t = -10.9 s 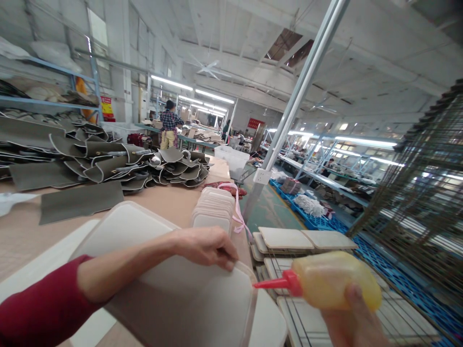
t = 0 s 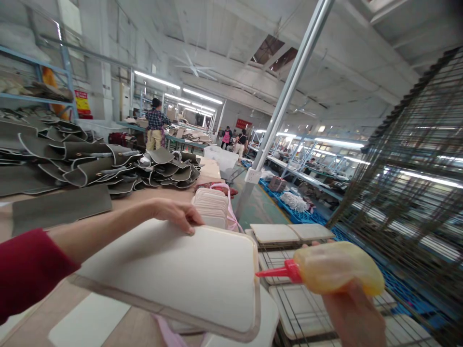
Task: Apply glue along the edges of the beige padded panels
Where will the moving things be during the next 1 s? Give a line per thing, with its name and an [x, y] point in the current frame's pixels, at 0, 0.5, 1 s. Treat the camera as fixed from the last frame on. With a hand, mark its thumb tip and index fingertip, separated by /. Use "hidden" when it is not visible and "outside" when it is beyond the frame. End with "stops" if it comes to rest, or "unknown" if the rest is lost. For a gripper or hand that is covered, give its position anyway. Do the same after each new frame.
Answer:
yellow glue bottle with red nozzle: [334, 269] [339, 275] [346, 287]
left hand: [195, 239]/[200, 238] [199, 214]/[203, 211] [191, 236]/[205, 224]
right hand: [350, 273]/[328, 251] [332, 275]/[323, 259] [342, 280]/[334, 269]

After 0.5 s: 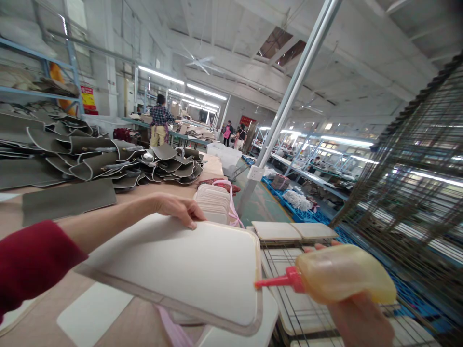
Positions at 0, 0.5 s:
yellow glue bottle with red nozzle: [341, 275] [349, 287]
left hand: [200, 209]/[204, 206] [192, 231]/[206, 220]
right hand: [335, 275]/[325, 258] [344, 280]/[337, 269]

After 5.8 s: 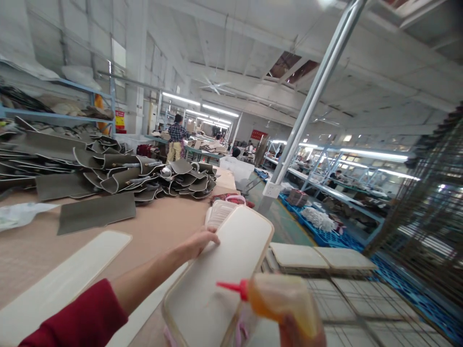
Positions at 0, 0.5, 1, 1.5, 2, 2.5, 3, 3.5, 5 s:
yellow glue bottle with red nozzle: [281, 299] [281, 287] [297, 275] [293, 275] [324, 284] [367, 295] [331, 275] [328, 285] hidden
beige padded panel: [218, 275] [218, 273] [213, 274] [208, 277] [199, 268] [186, 280] [170, 299] [173, 297] [222, 274]
left hand: [218, 245]/[226, 239] [218, 244]/[229, 236] [211, 245]/[223, 237] [208, 245]/[218, 237] [195, 245]/[210, 234] [186, 252]/[205, 244] [181, 263]/[200, 269] [182, 261]/[207, 261] [198, 269]/[200, 250]
right hand: [287, 299]/[294, 278] [287, 288]/[296, 272] [296, 286]/[305, 275] [292, 291]/[298, 275] unknown

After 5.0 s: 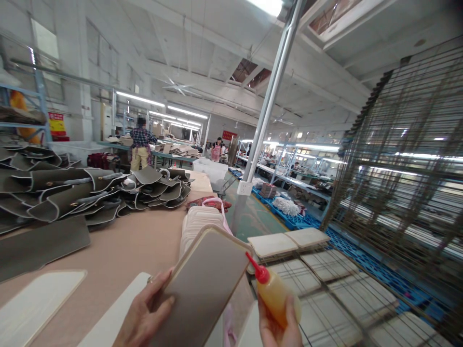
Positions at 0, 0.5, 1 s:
beige padded panel: [203, 291] [202, 293] [204, 302]
left hand: [174, 295]/[175, 271] [174, 299]/[176, 274] [201, 276]/[209, 258]

